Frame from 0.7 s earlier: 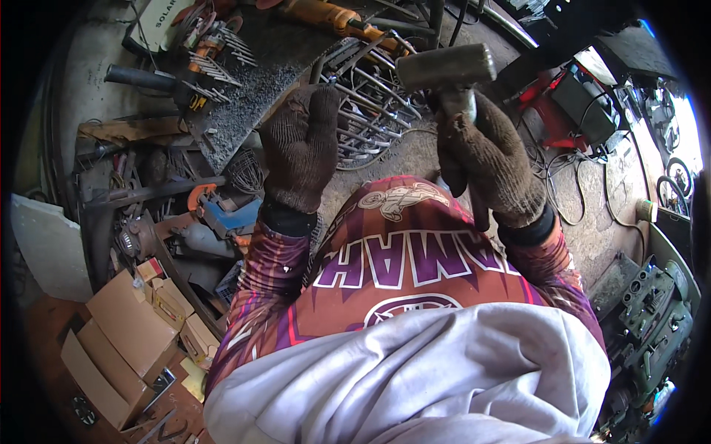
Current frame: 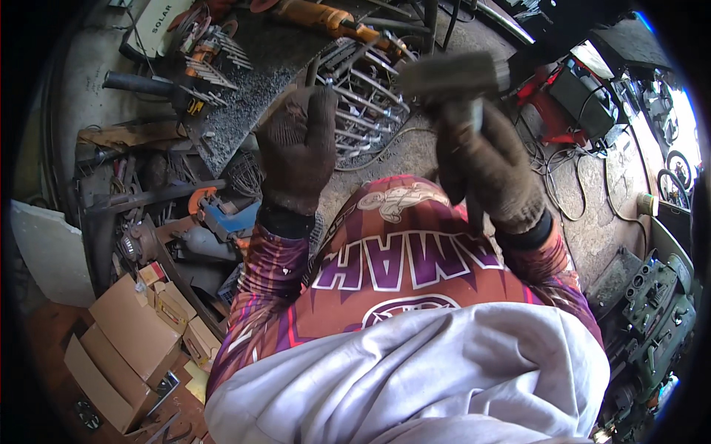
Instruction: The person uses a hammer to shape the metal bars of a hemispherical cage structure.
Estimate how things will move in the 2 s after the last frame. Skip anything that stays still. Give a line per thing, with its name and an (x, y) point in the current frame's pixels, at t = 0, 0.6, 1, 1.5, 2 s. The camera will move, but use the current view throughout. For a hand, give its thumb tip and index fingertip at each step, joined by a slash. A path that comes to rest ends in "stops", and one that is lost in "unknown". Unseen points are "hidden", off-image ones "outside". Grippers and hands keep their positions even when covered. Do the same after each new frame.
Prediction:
metal hammer: (453, 77) (512, 74) (506, 74) (517, 78) (526, 77)
hemispherical metal bar cage: (358, 102) (378, 102) (386, 103) (383, 105) (394, 97)
left hand: (323, 90)/(330, 95) (313, 88)/(327, 90) (320, 87)/(337, 87) (340, 73)/(359, 77) (337, 82)/(352, 75)
right hand: (457, 121)/(437, 122) (484, 99)/(481, 81) (479, 102)/(473, 88) (479, 102)/(476, 95) (490, 93)/(488, 87)

